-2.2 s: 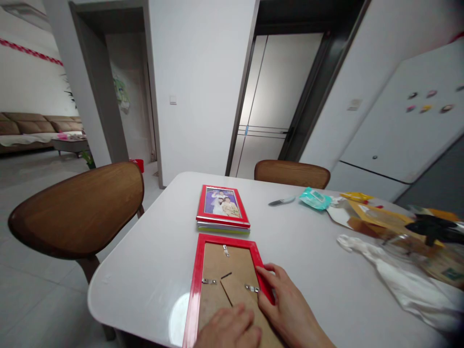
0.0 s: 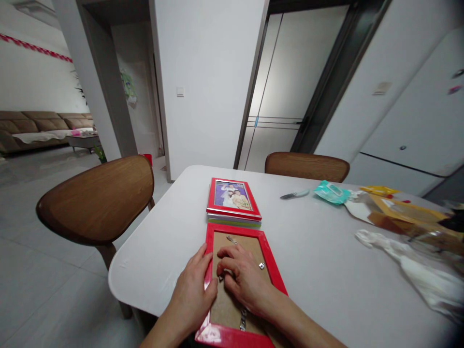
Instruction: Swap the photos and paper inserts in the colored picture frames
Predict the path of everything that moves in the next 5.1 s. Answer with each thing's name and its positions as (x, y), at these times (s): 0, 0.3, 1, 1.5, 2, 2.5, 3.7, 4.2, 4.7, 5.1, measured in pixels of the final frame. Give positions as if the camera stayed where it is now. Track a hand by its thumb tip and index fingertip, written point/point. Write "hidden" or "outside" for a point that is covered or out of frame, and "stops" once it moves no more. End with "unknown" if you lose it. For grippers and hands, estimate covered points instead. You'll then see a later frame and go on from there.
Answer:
red picture frame: (238, 280) (238, 281) (238, 268) (261, 256) (245, 272) (261, 276) (269, 278) (269, 279) (276, 283) (280, 283)
brown backing board: (236, 280) (236, 280) (237, 268) (224, 264) (166, 268) stops
wedding photo with red dress: hidden hidden hidden (260, 245) (260, 245) (262, 278) hidden (227, 279) (227, 280) (226, 269)
left hand: (212, 273)/(216, 251) (213, 275)/(218, 251) (215, 277)/(214, 253) (206, 256)/(211, 250) (152, 253)/(152, 246) (211, 282)/(212, 255) unknown
right hand: (226, 273)/(216, 274) (251, 305)/(232, 294) (254, 295)/(241, 274) (243, 286)/(234, 259) (278, 273)/(274, 251) (295, 263)/(293, 244) (311, 272)/(309, 259) (309, 275)/(307, 263) (312, 277)/(308, 265) (312, 278)/(306, 259)

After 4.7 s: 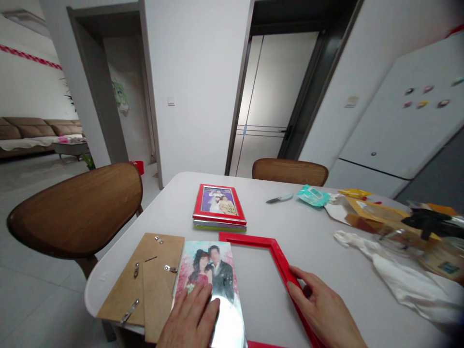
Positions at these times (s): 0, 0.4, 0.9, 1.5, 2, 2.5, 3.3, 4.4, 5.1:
red picture frame: (256, 288) (256, 287) (248, 287) (248, 287) (260, 276) (259, 258) (225, 300) (249, 328) (250, 315)
brown backing board: (146, 278) (146, 278) (146, 278) (146, 278) (146, 278) (146, 278) (147, 282) (233, 276) (234, 277)
wedding photo with red dress: (209, 288) (204, 275) (260, 272) (253, 275) (249, 272) (246, 266) (233, 275) hidden hidden
left hand: (200, 326)/(219, 304) (186, 302)/(202, 271) (235, 284)/(224, 253) (221, 306)/(231, 274) (228, 307)/(235, 278) (233, 308)/(240, 291) (114, 343)/(131, 285) (239, 326)/(233, 282) outside/(224, 294)
right hand: (291, 280)/(289, 268) (288, 281)/(285, 262) (280, 267)/(273, 252) (268, 264)/(252, 248) (266, 257)/(260, 253) (265, 263)/(262, 246) (264, 284)/(261, 270) (265, 316)/(255, 291) (263, 281)/(253, 270)

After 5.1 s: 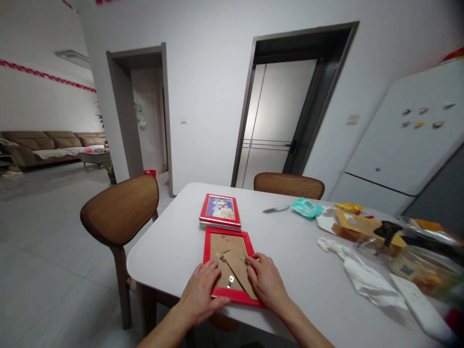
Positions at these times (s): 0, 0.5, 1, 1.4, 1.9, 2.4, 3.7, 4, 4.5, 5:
left hand: (228, 303)/(222, 272) (227, 305)/(220, 269) (229, 306)/(220, 272) (227, 307)/(221, 275) (226, 306)/(221, 282) stops
right hand: (250, 266)/(245, 260) (248, 262)/(243, 264) (244, 273)/(243, 266) (238, 280)/(231, 278) (232, 297)/(224, 286) (222, 259)/(218, 264) (220, 267)/(217, 271) (231, 284)/(227, 288) (232, 264)/(225, 264) (224, 235)/(226, 238)

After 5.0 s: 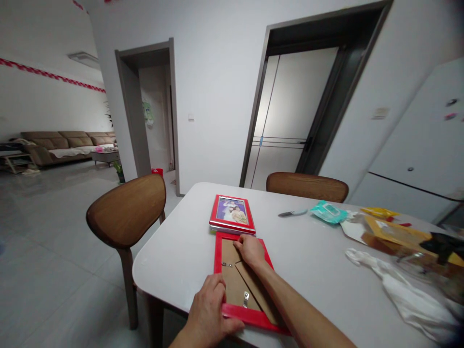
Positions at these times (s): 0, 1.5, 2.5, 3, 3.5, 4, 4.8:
red picture frame: (243, 276) (290, 260) (316, 268) stops
red picture frame: (232, 213) (232, 213) (232, 213) (233, 211) (238, 217) (253, 236) (236, 278)
brown backing board: hidden hidden hidden hidden hidden (252, 253) (235, 275)
left hand: (237, 330)/(232, 298) (297, 309)/(278, 282) (304, 296)/(306, 272) (223, 228)/(218, 212) (224, 234)/(221, 225) (247, 230)/(238, 218) (215, 268)/(213, 250)

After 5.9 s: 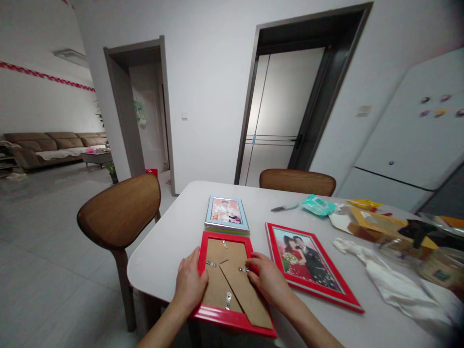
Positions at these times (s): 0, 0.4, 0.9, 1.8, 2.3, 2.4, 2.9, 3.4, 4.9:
red picture frame: (230, 277) (230, 276) (228, 277) (229, 276) (228, 276) (228, 275) (225, 277) (229, 277) (239, 274)
brown backing board: (229, 276) (229, 276) (229, 276) (229, 276) (229, 276) (228, 273) (224, 268) (170, 260) (163, 263)
purple wedding photo with cream paper insert: hidden hidden hidden hidden hidden hidden hidden (228, 274) (200, 265)
left hand: (203, 270)/(201, 247) (204, 271)/(203, 247) (203, 272)/(203, 248) (203, 272)/(203, 248) (203, 272)/(203, 249) (203, 273)/(202, 249) (207, 260)/(209, 258) (155, 251)/(155, 257) (176, 263)/(179, 247)
right hand: (251, 270)/(245, 265) (247, 260)/(241, 257) (224, 245)/(221, 242) (223, 274)/(216, 269) (227, 286)/(223, 279) (230, 283)/(226, 271) (231, 270)/(227, 257) (247, 263)/(248, 251) (259, 261)/(258, 250)

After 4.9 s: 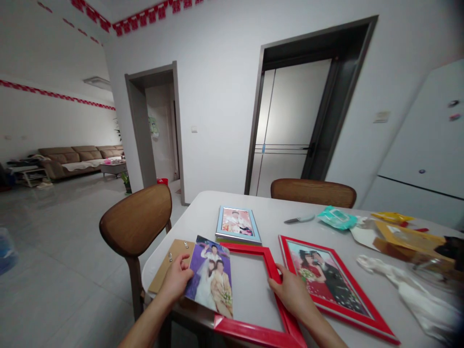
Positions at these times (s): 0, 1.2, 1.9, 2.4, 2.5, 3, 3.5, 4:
purple wedding photo with cream paper insert: (212, 276) (214, 279) (235, 264) (252, 289) (252, 288) (255, 287) (252, 288) (249, 289)
left hand: (189, 272)/(191, 257) (209, 320)/(219, 287) (224, 272)/(220, 255) (228, 311)/(231, 280) (230, 318)/(234, 286) (233, 326)/(236, 296) (244, 337)/(240, 306) (228, 333)/(228, 294)
right hand: (273, 276)/(273, 264) (236, 275)/(234, 262) (249, 262)/(243, 255) (267, 274)/(256, 262) (266, 273)/(254, 261) (268, 272)/(257, 261) (265, 268)/(262, 269) (257, 270)/(257, 263)

